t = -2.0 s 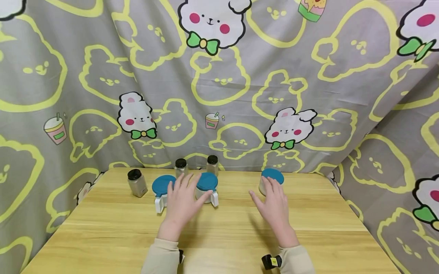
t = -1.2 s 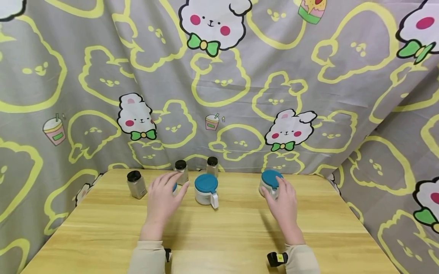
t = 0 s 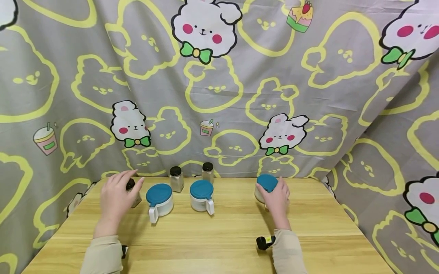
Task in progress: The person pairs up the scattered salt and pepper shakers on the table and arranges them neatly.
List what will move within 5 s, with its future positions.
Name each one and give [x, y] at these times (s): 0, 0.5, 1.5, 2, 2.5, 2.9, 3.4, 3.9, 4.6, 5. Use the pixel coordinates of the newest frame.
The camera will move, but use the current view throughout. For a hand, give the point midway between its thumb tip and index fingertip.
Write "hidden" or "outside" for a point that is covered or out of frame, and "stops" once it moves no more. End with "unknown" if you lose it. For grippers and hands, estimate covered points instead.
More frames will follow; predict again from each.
left hand: [137, 177] [130, 174] [132, 173] [125, 176] [123, 180] [125, 186] [127, 189] stops

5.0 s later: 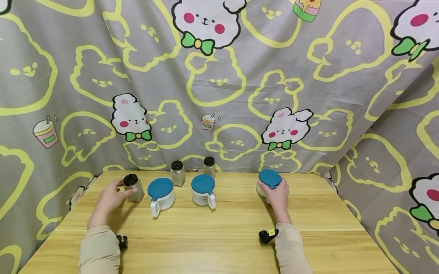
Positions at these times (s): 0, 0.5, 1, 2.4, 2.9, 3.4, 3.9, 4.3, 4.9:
glass shaker with black cap: [134, 188] [134, 188] [132, 189] [131, 192] [132, 191] [130, 190] [130, 192] [129, 194] [128, 199]
white seasoning pot with blue lid: [268, 183] [268, 183] [269, 183] [268, 184] [268, 184] [269, 184] [271, 184] [277, 187] [285, 191]
left hand: [129, 185] [131, 185] [129, 186] [128, 188] [128, 186] [126, 186] [126, 188] [125, 191] [123, 196]
right hand: [272, 181] [272, 181] [272, 181] [271, 182] [271, 182] [271, 181] [274, 182] [279, 183] [288, 187]

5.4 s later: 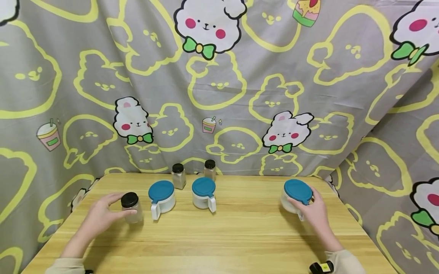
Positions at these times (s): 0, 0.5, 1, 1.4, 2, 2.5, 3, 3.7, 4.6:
glass shaker with black cap: [132, 208] [136, 212] [142, 214] [150, 216] [163, 216] [175, 216] [187, 215] [207, 214] [225, 214]
white seasoning pot with blue lid: [296, 196] [302, 201] [308, 204] stops
left hand: [129, 203] [134, 208] [140, 211] [149, 213] [163, 213] [175, 213] [189, 213] [209, 212] [227, 211]
right hand: [301, 193] [307, 198] [314, 200] [318, 201] stops

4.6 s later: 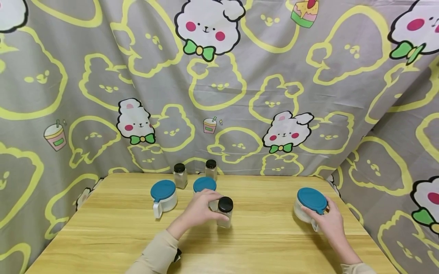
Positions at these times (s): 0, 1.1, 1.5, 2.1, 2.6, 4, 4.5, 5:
glass shaker with black cap: [224, 212] [239, 208] [245, 205] [256, 203] [266, 203] [285, 202] stops
left hand: [227, 210] [242, 204] [248, 202] [259, 200] [270, 200] [290, 198] stops

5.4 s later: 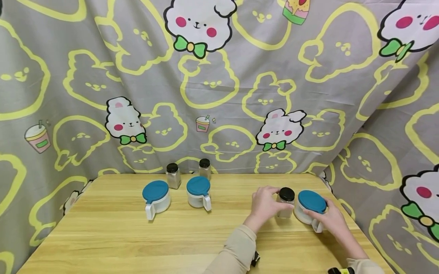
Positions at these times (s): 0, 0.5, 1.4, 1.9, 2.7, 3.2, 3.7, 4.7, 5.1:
left hand: [290, 199] [293, 198] [293, 199] [293, 202] [295, 205] [295, 206] [296, 205] [283, 196] [269, 196]

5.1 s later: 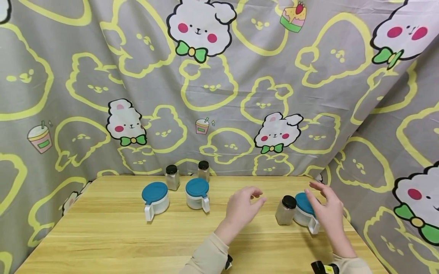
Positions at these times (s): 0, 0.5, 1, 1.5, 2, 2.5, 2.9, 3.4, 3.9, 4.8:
left hand: [266, 197] [250, 196] [235, 191] [221, 188] [211, 178] [202, 169] [197, 165] [193, 161] stops
right hand: [310, 187] [296, 181] [275, 178] [258, 180] [244, 183] [233, 184] [223, 185] [210, 187] [201, 187] [197, 189]

